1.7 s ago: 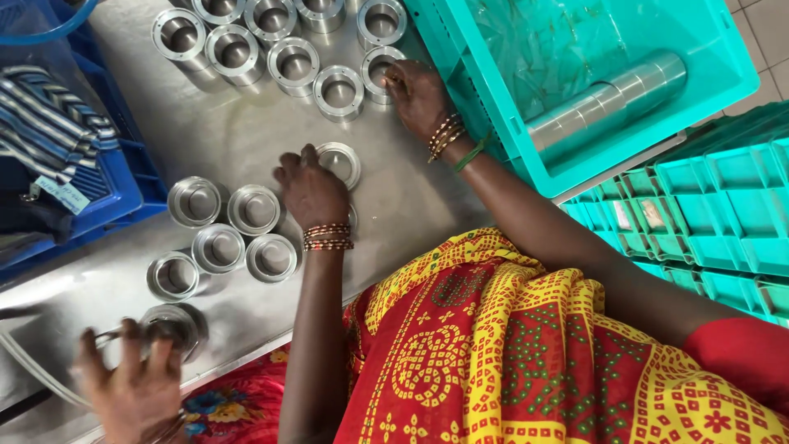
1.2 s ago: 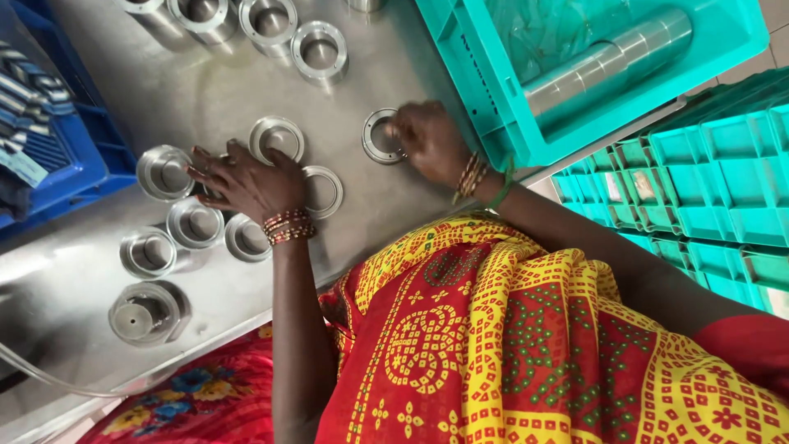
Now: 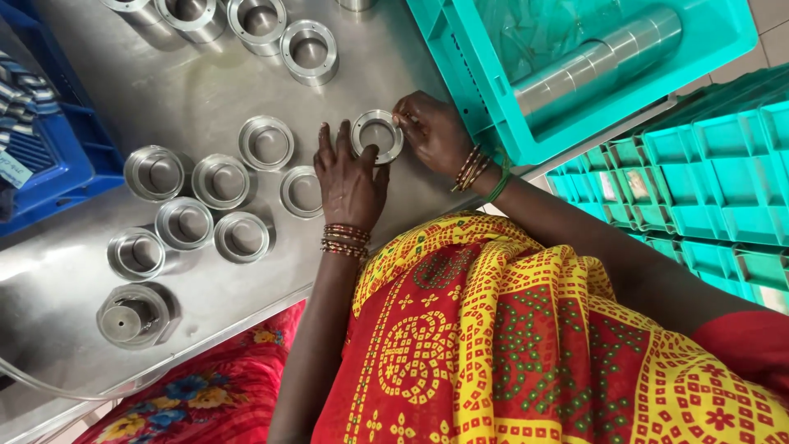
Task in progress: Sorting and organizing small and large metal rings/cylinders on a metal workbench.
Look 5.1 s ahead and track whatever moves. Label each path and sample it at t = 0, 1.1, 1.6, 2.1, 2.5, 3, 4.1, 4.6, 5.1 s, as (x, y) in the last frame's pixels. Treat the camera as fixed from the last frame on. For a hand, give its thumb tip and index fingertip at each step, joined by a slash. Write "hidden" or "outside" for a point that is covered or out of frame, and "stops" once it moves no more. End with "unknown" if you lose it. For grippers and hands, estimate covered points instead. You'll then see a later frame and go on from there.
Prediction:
machined steel ring: (376, 136) (360, 172) (323, 212) (296, 245) stops
machined steel ring: (308, 49) (307, 60) (314, 74) (319, 66) (319, 66) (311, 82) (248, 229) stops
machined steel ring: (256, 16) (256, 16) (256, 16) (256, 16) (256, 16) (256, 16) (260, 48) (268, 50) (260, 57)
left hand: (385, 170)/(373, 149) (343, 173)/(331, 152) (321, 215)/(294, 189) (320, 221)/(293, 194) (323, 194)/(300, 177) (345, 109)/(333, 98) (242, 174)/(211, 155) (243, 175)/(212, 158) (294, 99)/(261, 72)
right hand: (395, 116)/(398, 115) (327, 66)/(332, 62) (299, 55)/(296, 52) (313, 26)/(326, 28) (322, 30)/(337, 27) (316, 44)/(329, 40) (250, 40)/(260, 35) (257, 16)/(264, 18) (246, 17)/(253, 15)

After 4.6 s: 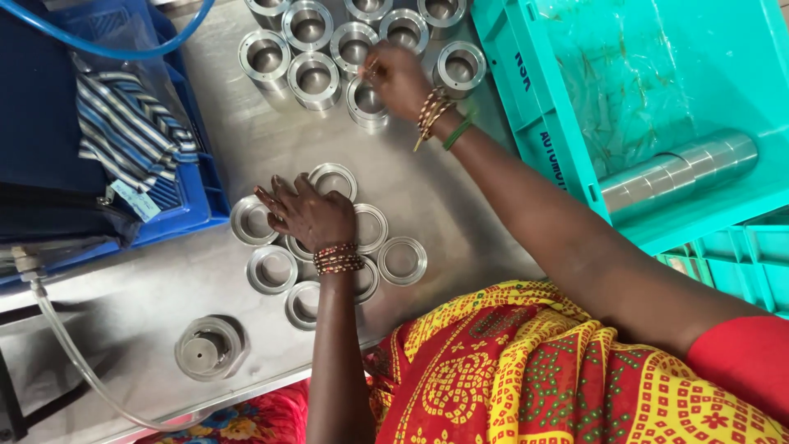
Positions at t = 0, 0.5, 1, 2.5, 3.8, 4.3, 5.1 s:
machined steel ring: (369, 99) (362, 103) (407, 155) (421, 165) stops
machined steel ring: (313, 78) (313, 78) (313, 78) (308, 94) (300, 148) (309, 138) (309, 138)
machined steel ring: (354, 47) (354, 47) (354, 47) hidden (353, 49) (364, 91) (382, 121)
left hand: (325, 196)/(303, 177) (384, 139)/(363, 115) (380, 132)/(395, 143) (344, 129)/(311, 106) (290, 162)/(272, 147) (292, 161)/(275, 148) (350, 153)/(341, 138)
right hand: (367, 72)/(372, 74) (358, 72)/(364, 71) (336, 85)/(345, 81) (307, 67)/(318, 61) (350, 58)/(356, 56) (361, 94)/(373, 93) (374, 130)/(380, 124)

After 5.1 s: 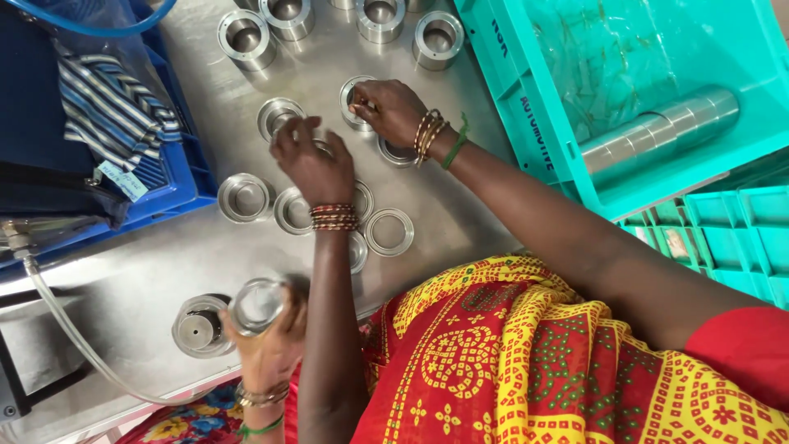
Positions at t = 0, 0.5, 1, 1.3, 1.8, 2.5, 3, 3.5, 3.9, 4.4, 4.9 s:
machined steel ring: (398, 144) (398, 144) (398, 144) (398, 144) (398, 144) (425, 166) (389, 220) (392, 229) (326, 237) stops
machined steel ring: (361, 100) (365, 106) (365, 102) (371, 99) (365, 103) (383, 134) (360, 179) (316, 185) stops
machined steel ring: (439, 36) (439, 36) (439, 36) (439, 36) (439, 36) (439, 36) (439, 36) (434, 40) (424, 59) (464, 78) (461, 100)
machined steel ring: (381, 12) (381, 12) (381, 12) (381, 12) (381, 12) (381, 12) (381, 12) (381, 12) (381, 53) (380, 100) (380, 144)
machined steel ring: outside outside outside outside outside outside outside outside outside outside (351, 102)
machined steel ring: outside outside outside outside outside outside outside outside outside outside (403, 104)
left hand: (329, 137)/(318, 121) (376, 143)/(368, 120) (371, 151)/(368, 119) (375, 141)/(374, 112) (342, 83)/(352, 107) (410, 149)/(386, 119) (368, 228)/(350, 192) (371, 211)/(349, 194) (398, 21)/outside (414, 45)/(388, 12) (408, 146)/(377, 107)
right hand: (353, 110)/(360, 103) (353, 81)/(362, 75) (391, 91)/(397, 90) (384, 92)/(395, 88) (412, 91)/(415, 95) (399, 143)/(393, 133) (376, 179)/(373, 170) (397, 78)/(399, 79) (396, 108)/(395, 99) (423, 129)/(428, 125) (424, 156)/(428, 149)

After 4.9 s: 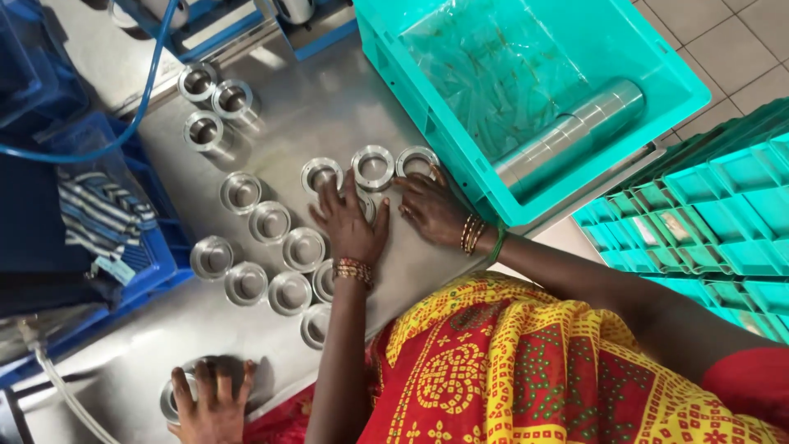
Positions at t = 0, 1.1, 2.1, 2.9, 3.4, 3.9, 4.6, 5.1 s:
machined steel ring: (417, 165) (408, 183) stops
machined steel ring: (356, 207) hidden (359, 225) (346, 220) (344, 234) stops
machined steel ring: (322, 176) (305, 187) (327, 192) stops
machined steel ring: (372, 166) (358, 173) (380, 205) stops
left hand: (384, 204)/(349, 174) (375, 177)/(332, 153) (355, 188)/(285, 172) (363, 204)/(313, 185) (328, 144)/(272, 116) (337, 103)/(306, 118) (328, 255)/(307, 236) (339, 258)/(328, 247)
right hand: (401, 210)/(404, 202) (411, 220)/(411, 220) (422, 180)/(421, 179) (401, 170)/(401, 170) (337, 151)/(341, 150) (328, 126)/(331, 116) (347, 229)/(348, 224) (344, 239)/(343, 236)

